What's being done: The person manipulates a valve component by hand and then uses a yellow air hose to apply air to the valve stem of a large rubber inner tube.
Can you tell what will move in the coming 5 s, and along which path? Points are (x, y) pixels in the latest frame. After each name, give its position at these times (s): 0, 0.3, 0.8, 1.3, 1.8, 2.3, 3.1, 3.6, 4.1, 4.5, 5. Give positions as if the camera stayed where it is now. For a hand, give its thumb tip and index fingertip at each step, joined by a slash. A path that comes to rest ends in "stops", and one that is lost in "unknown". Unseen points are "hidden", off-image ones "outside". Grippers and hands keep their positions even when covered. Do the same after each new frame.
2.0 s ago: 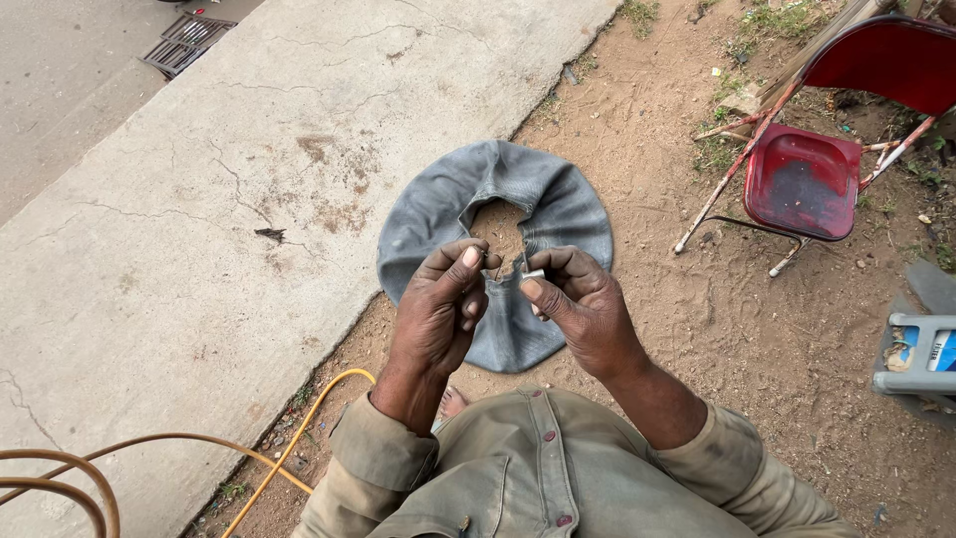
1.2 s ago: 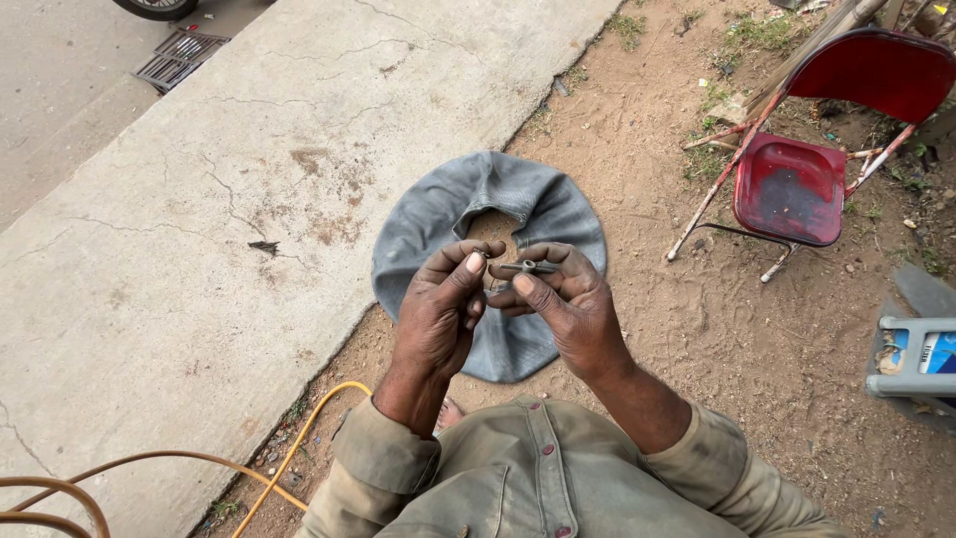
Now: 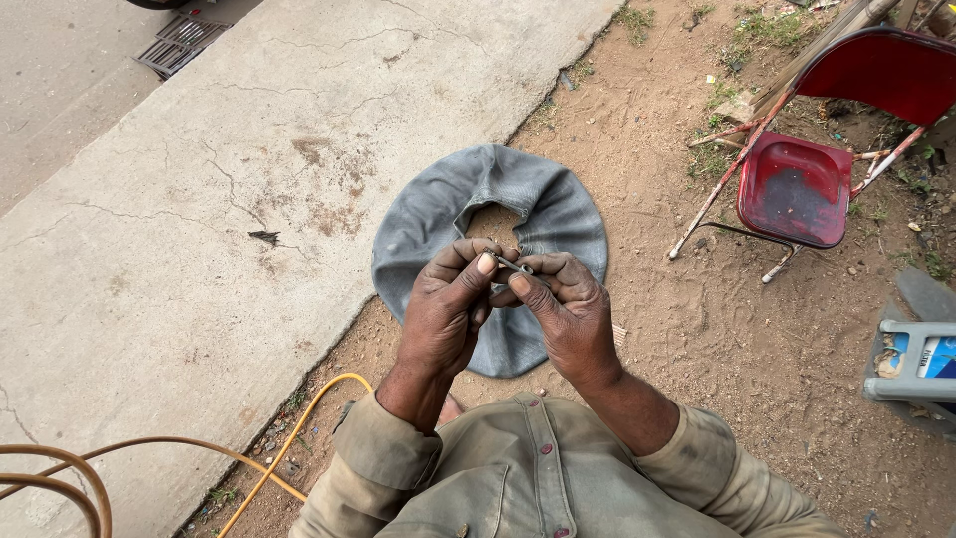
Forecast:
small metal valve tool: (514, 266) (517, 268) (524, 270) (532, 272) (539, 277) (557, 282) (527, 290) (495, 293) (471, 295) (464, 259) (517, 253)
left hand: (484, 258)/(493, 251) (489, 261)/(496, 253) (499, 263)/(506, 260) (514, 263)/(512, 265) (520, 264)/(523, 266) (536, 269)/(537, 269) (504, 287)/(508, 287) (472, 286)/(480, 288) (455, 287)/(460, 287) (450, 252)/(453, 253) (455, 212)/(457, 217)
right hand: (520, 285)/(518, 269) (525, 286)/(525, 270) (531, 284)/(524, 271) (538, 284)/(528, 273) (547, 289)/(538, 279) (564, 292)/(549, 280) (538, 300)/(523, 289) (505, 307)/(498, 297) (477, 299)/(475, 298) (469, 261)/(468, 262) (514, 256)/(517, 255)

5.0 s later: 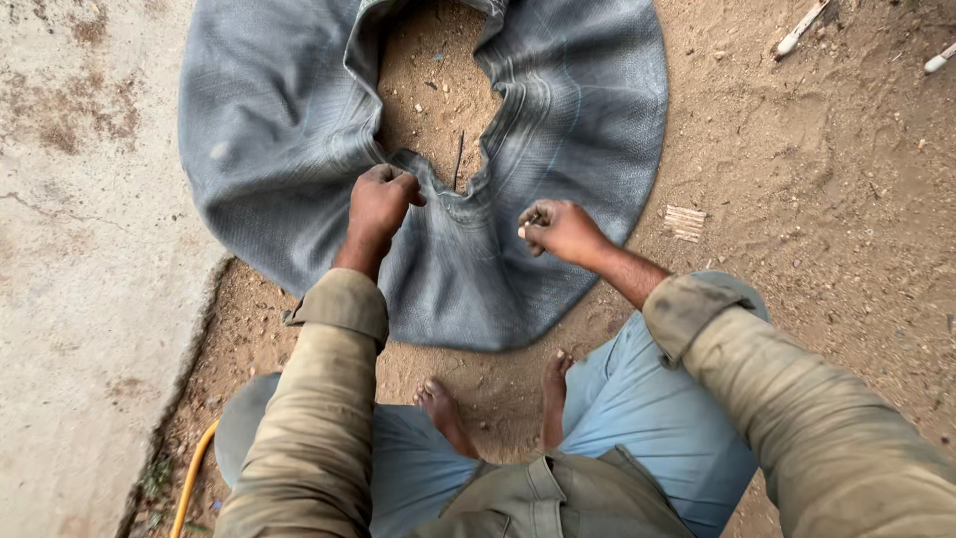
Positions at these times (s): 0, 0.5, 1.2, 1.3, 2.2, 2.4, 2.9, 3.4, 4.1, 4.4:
small metal valve tool: (529, 226) (514, 264) hidden hidden hidden hidden (455, 243) (452, 234) (462, 229) (476, 195)
large gray rubber inner tube: (426, 127) (426, 127) (426, 127) (426, 127) (550, 143) (536, 129) (530, 103) (502, 101) (449, 165) (416, 184)
left hand: (410, 180)/(415, 186) (433, 188)/(425, 185) (455, 160)/(455, 159) (455, 162)/(457, 159) (436, 213)/(429, 210) (435, 234)/(429, 233) (438, 214)/(426, 219) (438, 213)/(431, 215) (449, 204)/(444, 203) (453, 204)/(449, 203)
right hand: (525, 232)/(526, 227) (506, 268)/(511, 265) (492, 313)/(494, 307) (489, 315)/(491, 308) (487, 266)/(475, 261) (463, 244)/(454, 224) (452, 250)/(445, 224) (451, 243)/(447, 215) (462, 234)/(458, 203) (480, 207)/(467, 183)

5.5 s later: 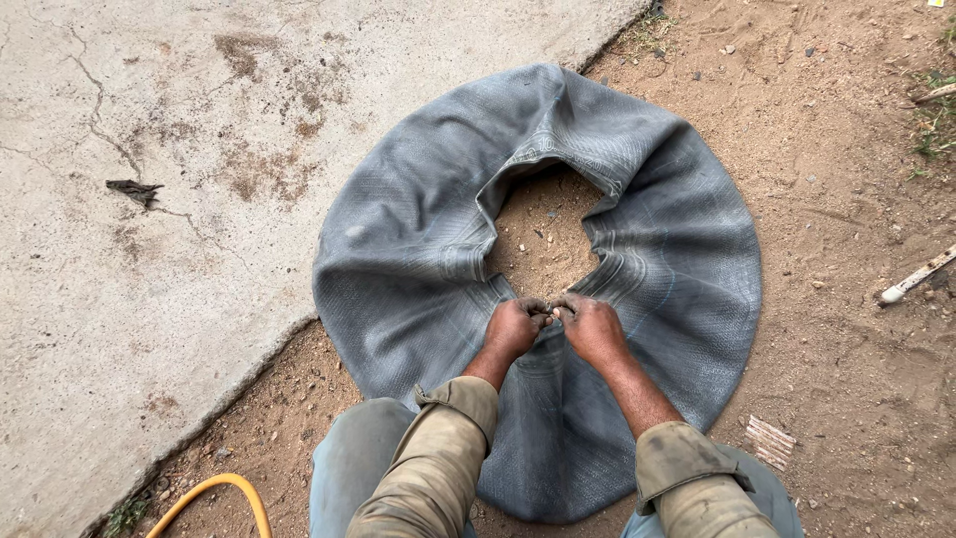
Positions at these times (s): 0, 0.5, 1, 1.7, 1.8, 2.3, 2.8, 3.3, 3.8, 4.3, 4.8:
large gray rubber inner tube: (538, 279) (537, 279) (535, 277) (525, 272) (525, 271) (525, 269) (523, 270) (522, 269) (521, 269) (524, 275) (527, 268)
right hand: (556, 310)/(555, 303) (556, 312)/(557, 305) (556, 309)/(565, 308) (565, 313)/(564, 303) (564, 316)/(563, 303) (557, 310)/(565, 305) (552, 317)/(557, 307) (550, 308)/(563, 310) (553, 321)/(556, 308) stops

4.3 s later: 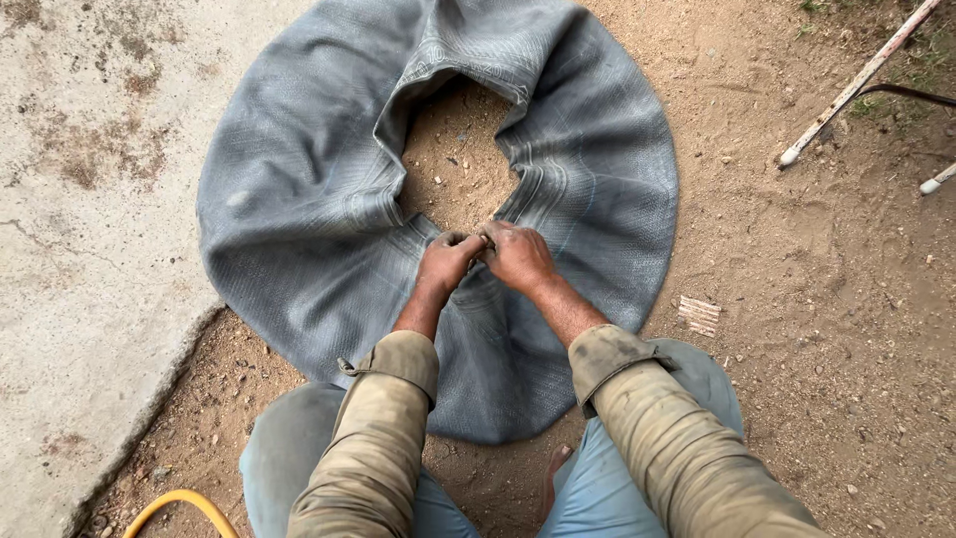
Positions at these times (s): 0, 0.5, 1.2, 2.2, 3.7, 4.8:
left hand: (482, 236)/(475, 244) (480, 231)/(473, 240) (475, 230)/(470, 245) (478, 229)/(464, 226) (476, 231)/(461, 228) (477, 233)/(466, 235)

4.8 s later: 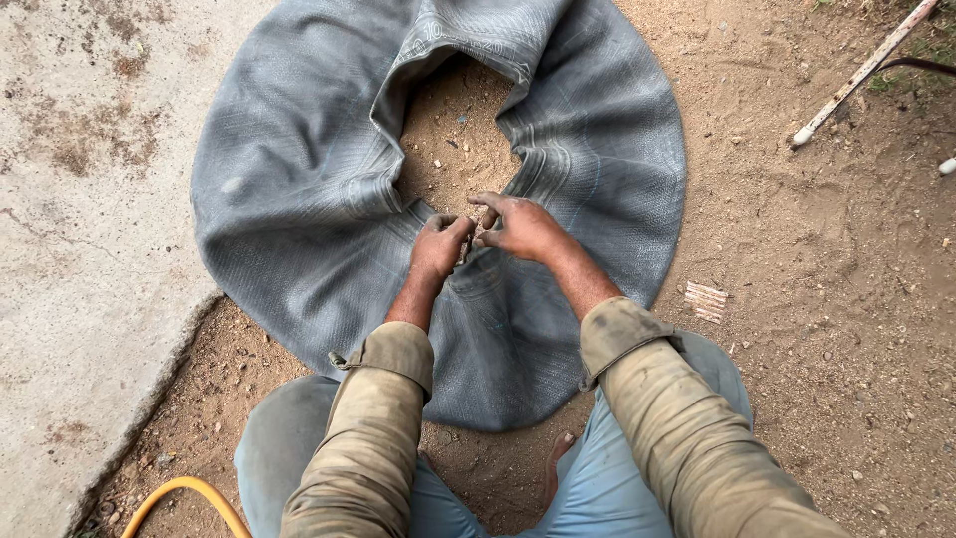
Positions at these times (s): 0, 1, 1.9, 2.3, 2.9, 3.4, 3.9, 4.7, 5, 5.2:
right hand: (479, 238)/(477, 207) (466, 236)/(471, 209) (465, 229)/(471, 219) (470, 227)/(473, 219) (470, 240)/(467, 213) (463, 234)/(474, 223) (461, 237)/(467, 212) (461, 244)/(470, 221) (460, 238)/(455, 208) (456, 244)/(456, 218)

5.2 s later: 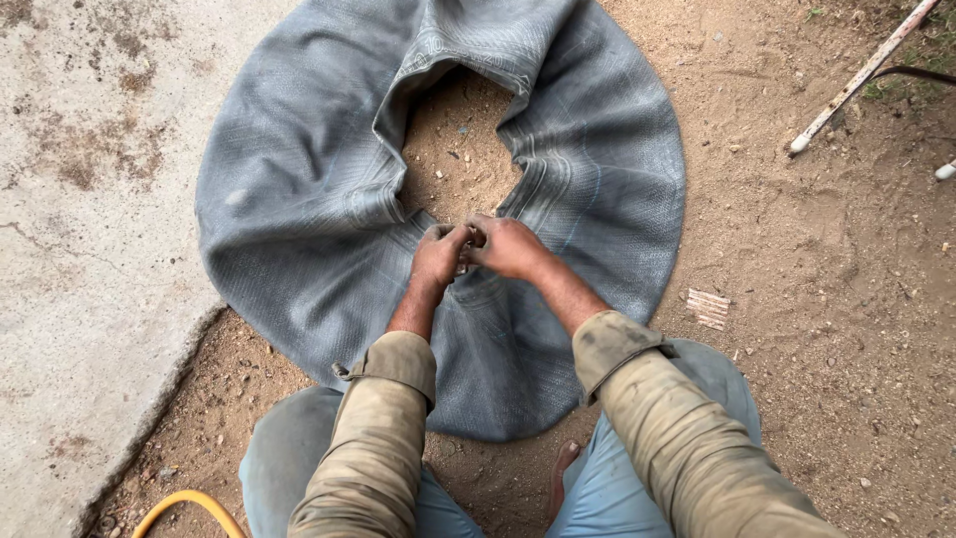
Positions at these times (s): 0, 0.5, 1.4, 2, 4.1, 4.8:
small metal valve tool: hidden hidden (473, 234) (464, 215) hidden hidden
large gray rubber inner tube: (441, 196) (440, 194) (441, 201) (470, 193) (470, 193) (446, 186)
yellow air hose: (187, 495) (187, 495) (187, 495) (187, 495) (548, 110) (648, 104)
left hand: (471, 231)/(463, 232) (474, 229)/(460, 231) (470, 228)/(457, 232) (243, 222)/(235, 216) (238, 32)/(237, 45) (486, 175)/(499, 219)
right hand: (469, 250)/(469, 225) (474, 244)/(484, 236) (470, 243)/(478, 233) (459, 215)/(453, 210) (528, 115)/(537, 148) (633, 109)/(623, 141)

